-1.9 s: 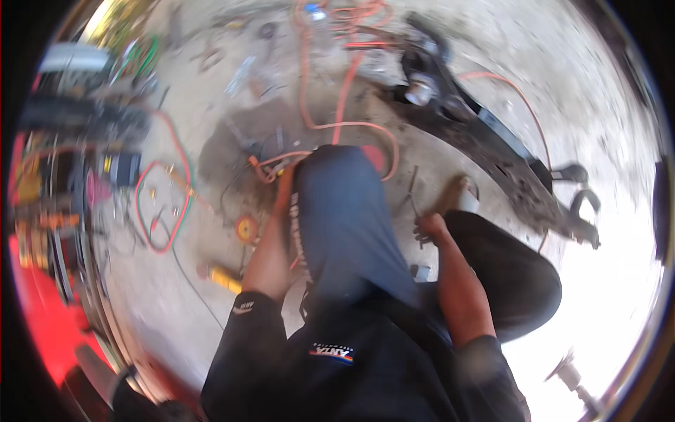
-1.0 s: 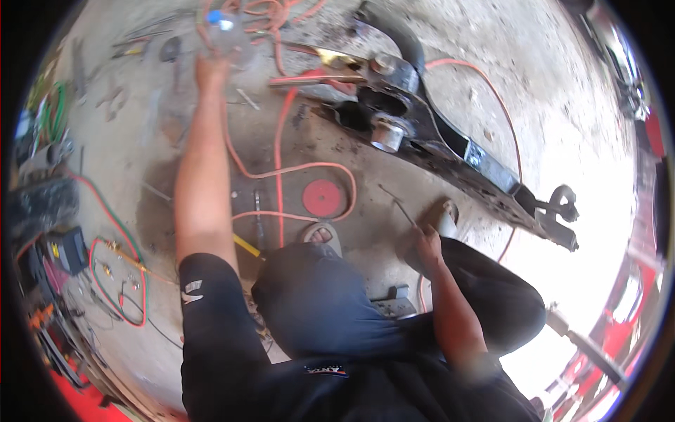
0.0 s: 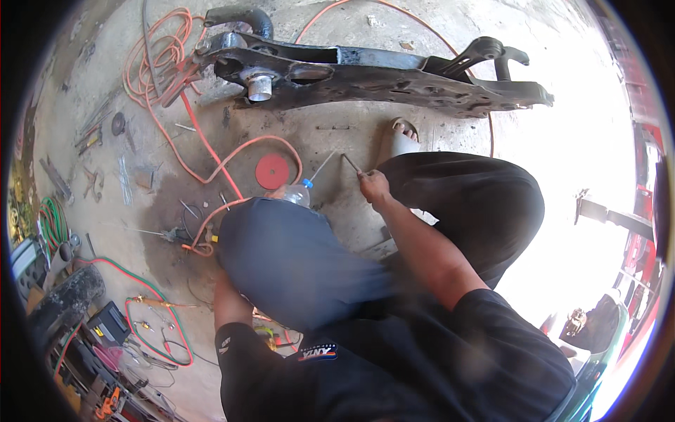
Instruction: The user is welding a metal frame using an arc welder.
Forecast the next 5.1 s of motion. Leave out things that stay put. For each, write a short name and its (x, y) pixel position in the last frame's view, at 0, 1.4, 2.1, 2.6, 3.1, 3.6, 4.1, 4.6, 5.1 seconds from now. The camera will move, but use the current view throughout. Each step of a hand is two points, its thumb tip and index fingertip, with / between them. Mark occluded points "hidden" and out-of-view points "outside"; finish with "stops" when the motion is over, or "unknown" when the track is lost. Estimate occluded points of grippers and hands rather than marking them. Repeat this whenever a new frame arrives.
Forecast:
clear plastic water bottle with blue cap: (294, 195) (298, 177) (160, 191) (173, 145) (172, 156) stops
bent steel rod: (353, 166) (344, 164) (339, 189) (339, 189) (339, 189) (343, 192) (329, 199) (303, 179) (318, 181)
short straight rebar piece: (332, 128) (332, 128) (332, 128) (338, 128) (334, 126) (333, 126) (321, 128) (290, 134) (278, 188)
left hand: (256, 216)/(239, 186) (263, 208)/(242, 192) (165, 193)/(136, 197) (179, 145)/(148, 157) (141, 201)/(117, 210) (331, 181)/(320, 180) (317, 181)/(307, 177) (292, 173)/(295, 163) (323, 193)/(327, 193)
right hand: (358, 170)/(364, 178) (352, 169)/(358, 171) (351, 147)/(354, 135) (350, 140)/(352, 129) (341, 143)/(351, 137) (337, 137)/(342, 135) (330, 158)/(338, 161) (295, 173)/(281, 157) (310, 205)/(299, 182)

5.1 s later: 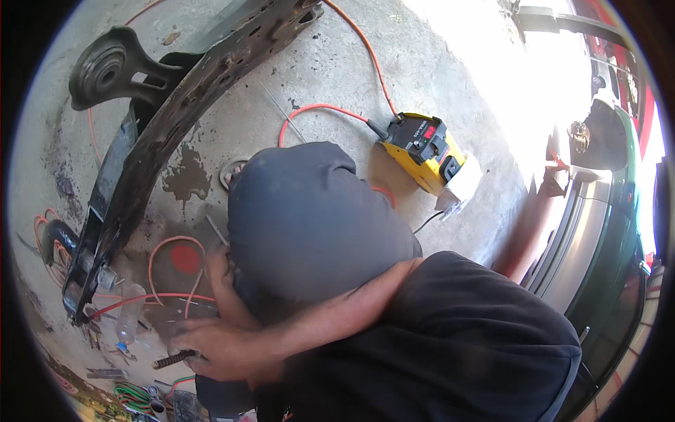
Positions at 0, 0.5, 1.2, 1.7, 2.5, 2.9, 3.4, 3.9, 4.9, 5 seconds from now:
bent steel rod: (217, 231) (208, 222) (97, 386) (66, 321) (69, 310) (69, 305) (69, 306) (71, 304) stops
short straight rebar piece: (174, 359) (161, 317) (69, 292) (67, 279) (70, 281) (69, 282) (77, 278) hidden hidden hidden
left hand: (232, 230)/(236, 224) (188, 274)/(187, 260) (112, 384)/(99, 374) (73, 324)/(67, 309) (71, 312)/(70, 300) (70, 306)/(71, 300) (74, 309)/(74, 304) (76, 309)/(74, 300) (77, 313)/(73, 301) (78, 314)/(75, 302)
right hand: (193, 359)/(176, 346) (173, 344)/(155, 335) (88, 241)/(86, 236) (91, 240)/(87, 240) (90, 261)/(97, 243) (88, 261)/(98, 243) (94, 265)/(105, 243) stops

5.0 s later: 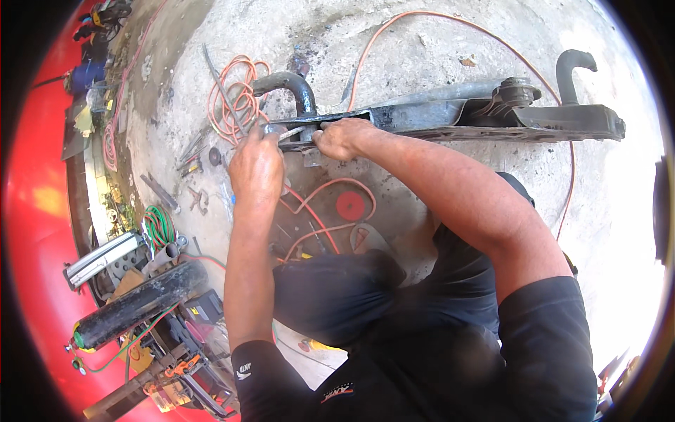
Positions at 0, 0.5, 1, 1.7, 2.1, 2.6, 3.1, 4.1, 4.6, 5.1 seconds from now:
bent steel rod: (290, 133) (299, 137) (298, 133) (307, 135) (309, 130) (310, 135) (313, 147) (323, 138) (330, 141) (321, 149)
left hand: (269, 147)/(274, 138) (285, 156)/(285, 149) (297, 155)/(295, 152) (310, 163)/(309, 157) (309, 150)/(308, 148) (300, 137)/(298, 132) (208, 203)/(203, 195) (306, 279)/(304, 281) (288, 248)/(292, 255) (257, 243)/(256, 242)
right hand: (316, 134)/(327, 136) (316, 134)/(325, 136) (320, 136)/(328, 136) (332, 165)/(332, 156) (299, 184)/(291, 174) (298, 166)/(287, 152) (312, 156)/(302, 158) (341, 143)/(328, 140) (343, 149)/(333, 141) (330, 158)/(321, 158)

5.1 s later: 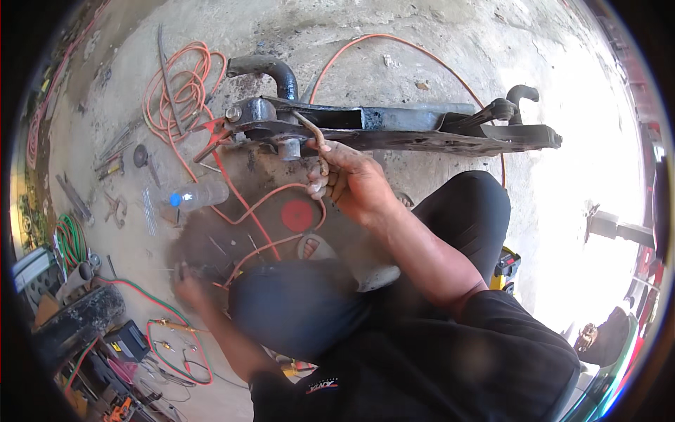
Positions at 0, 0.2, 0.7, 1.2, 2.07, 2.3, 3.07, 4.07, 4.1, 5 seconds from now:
bent steel rod: (317, 135) (312, 136) (313, 133) (315, 139) (299, 132) stops
left hand: (187, 261)/(185, 261) (206, 231)/(190, 207) (308, 171)/(306, 158) (310, 164)/(303, 153) (289, 150)/(277, 142) (283, 149)/(270, 140) (287, 150)/(277, 142) (288, 151)/(277, 141) (288, 151)/(277, 141) (286, 154)/(273, 137)
right hand: (329, 145)/(314, 146) (319, 147)/(305, 150) (306, 148)/(296, 148) (340, 147)/(318, 154) (497, 253)/(493, 249) (495, 262)/(490, 259) (497, 265)/(492, 257) (496, 267)/(494, 260) (496, 267)/(494, 261) (498, 259)/(495, 256)

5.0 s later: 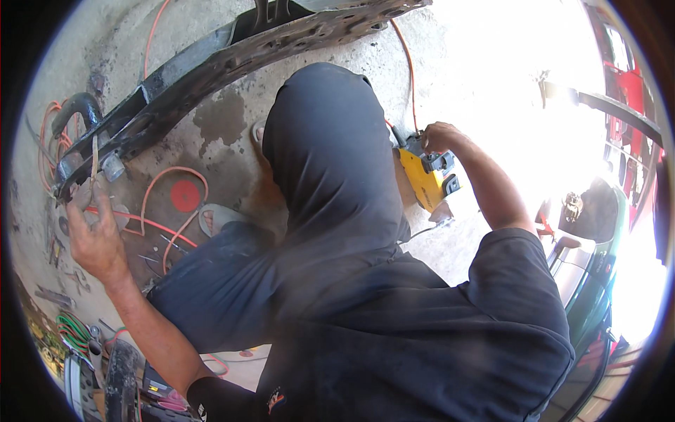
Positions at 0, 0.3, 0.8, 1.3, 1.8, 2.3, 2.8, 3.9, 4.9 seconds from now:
bent steel rod: (95, 160) (97, 160) (94, 163) (97, 160) (98, 160) (98, 156) (96, 157) (107, 151) (101, 156)
welding electrode holder with electrode: hidden hidden hidden hidden hidden hidden (119, 329) (174, 276) hidden
left hand: (97, 189)/(81, 185) (97, 189)/(83, 185) (96, 188)/(82, 183) (96, 186)/(83, 187) (99, 185)/(83, 184) (108, 183)/(95, 186) (118, 184)/(93, 174) (177, 276)/(183, 283) unknown
right hand: (431, 150)/(426, 148) (432, 152)/(429, 151) (424, 114)/(422, 102) (302, 212)/(292, 172) (119, 180)/(123, 192) (107, 162)/(102, 177) (114, 153)/(111, 163) (116, 147)/(117, 159) (110, 165)/(107, 176)

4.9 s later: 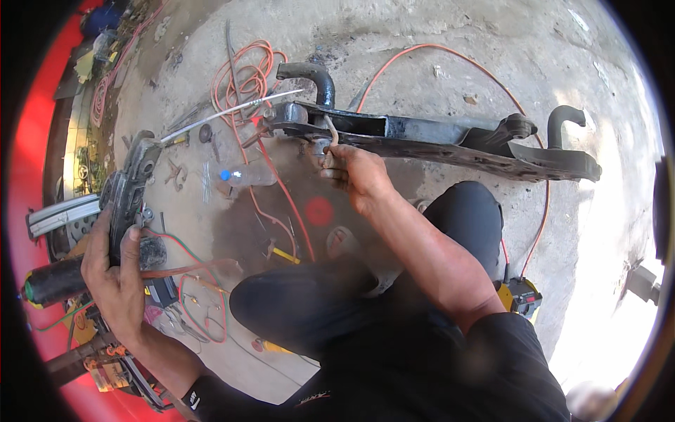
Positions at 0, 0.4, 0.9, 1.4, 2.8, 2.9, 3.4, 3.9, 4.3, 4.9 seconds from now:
welding electrode holder with electrode: (131, 188) (204, 151) (205, 144) (198, 138) (204, 143) (199, 143) (198, 141) (214, 141) (214, 144) (146, 164)
left hand: (127, 229)/(110, 206) (186, 184)/(171, 154) (185, 178)/(170, 147) (184, 175)/(169, 144) (187, 177)/(174, 147) (183, 177)/(169, 146) (184, 177)/(171, 146) (193, 177)/(182, 146) (187, 181)/(175, 149) (138, 206)/(123, 168)

